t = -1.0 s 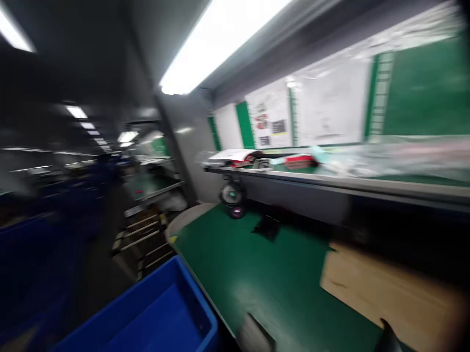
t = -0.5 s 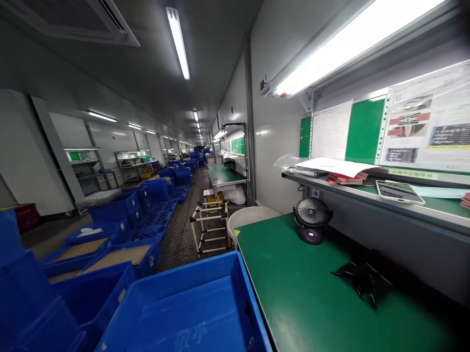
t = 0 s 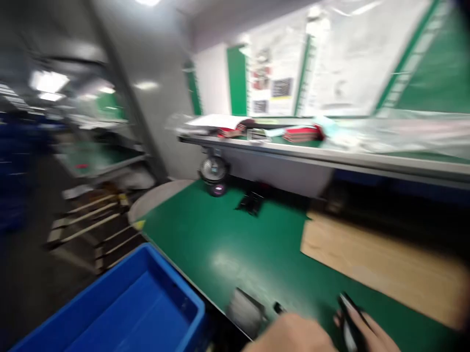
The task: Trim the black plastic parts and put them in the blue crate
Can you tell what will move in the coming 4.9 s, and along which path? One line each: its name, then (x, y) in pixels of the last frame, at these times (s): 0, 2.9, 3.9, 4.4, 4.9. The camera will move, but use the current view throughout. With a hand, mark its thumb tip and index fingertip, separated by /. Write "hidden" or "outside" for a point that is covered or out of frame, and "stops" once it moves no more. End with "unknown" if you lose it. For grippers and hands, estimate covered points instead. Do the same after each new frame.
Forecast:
curved black plastic part: (352, 325) hidden (333, 305) (340, 316) (336, 312)
left hand: (332, 332)/(332, 327) (269, 302)/(273, 287) (296, 256)/(302, 273) (299, 259)/(312, 288) (298, 261)/(313, 292)

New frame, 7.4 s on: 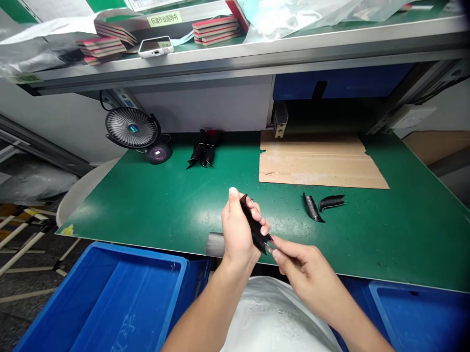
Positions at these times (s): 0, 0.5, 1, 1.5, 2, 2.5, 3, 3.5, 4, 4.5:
curved black plastic part: (256, 226) (256, 233) (256, 232) (241, 220) (251, 226) (248, 224) (239, 207) (247, 204) stops
curved black plastic part: (312, 207) (312, 207) (312, 207) (312, 207) (312, 207) (312, 207) (312, 207) (302, 207) (266, 217) (256, 215)
cream utility knife: (280, 253) (283, 254) (299, 253) (304, 258) (287, 258) (279, 249) (285, 246) (317, 224) (325, 227) (303, 251)
left hand: (237, 188)/(250, 206) (237, 194)/(252, 212) (237, 197)/(248, 210) (221, 196)/(229, 200) (231, 194)/(240, 203) (230, 194)/(239, 202) (228, 183)/(234, 194) (234, 192)/(232, 189) (270, 198)/(265, 198) (256, 196)/(239, 215)
right hand: (275, 252)/(260, 237) (285, 263)/(266, 249) (277, 249)/(279, 248) (287, 251)/(281, 251) (276, 255)/(265, 232) (280, 255)/(268, 235) (275, 239)/(277, 251) (312, 219)/(305, 217) (316, 231)/(307, 213) (291, 245)/(280, 233)

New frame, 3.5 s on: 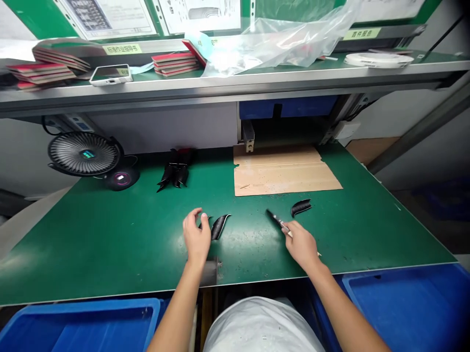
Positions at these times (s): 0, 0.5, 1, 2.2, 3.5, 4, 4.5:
curved black plastic part: (275, 219) (237, 240) (220, 244) (219, 284) (235, 252) (251, 258) (282, 223)
cream utility knife: (291, 234) (291, 239) (275, 268) (258, 275) (282, 273) (284, 274) (300, 232)
left hand: (209, 214)/(208, 211) (241, 218)/(237, 218) (223, 221)/(208, 244) (201, 248)/(206, 282) (220, 229)/(216, 246) (227, 231)/(236, 252) unknown
right hand: (286, 230)/(281, 228) (285, 245)/(275, 228) (263, 265)/(254, 253) (254, 276)/(255, 295) (262, 282)/(264, 267) (262, 274)/(262, 257) (297, 228)/(297, 222)

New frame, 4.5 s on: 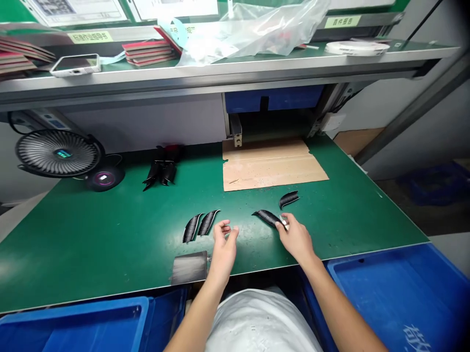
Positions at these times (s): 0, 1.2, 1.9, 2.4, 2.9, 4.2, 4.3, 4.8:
curved black plastic part: (208, 222) (208, 222) (208, 222) (208, 222) (208, 222) (177, 289) (169, 287) (180, 283)
curved black plastic part: (289, 198) (219, 254) (217, 263) (217, 257) (256, 234) (258, 239) stops
cream utility knife: (286, 225) (247, 267) (246, 268) (265, 272) (275, 242) (286, 245) stops
right hand: (283, 221)/(283, 216) (238, 268)/(230, 245) (244, 268)/(246, 288) (252, 272)/(243, 256) (266, 238)/(267, 238) (204, 275)/(201, 262) (196, 274)/(195, 261) (204, 265)/(202, 254)

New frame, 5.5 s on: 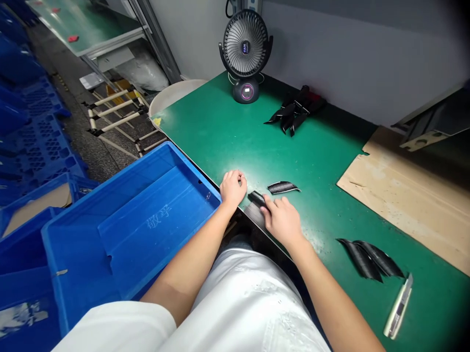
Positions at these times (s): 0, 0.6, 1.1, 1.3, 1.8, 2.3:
curved black plastic part: (258, 199) (253, 197) (275, 214) (266, 208) (260, 200) (268, 205)

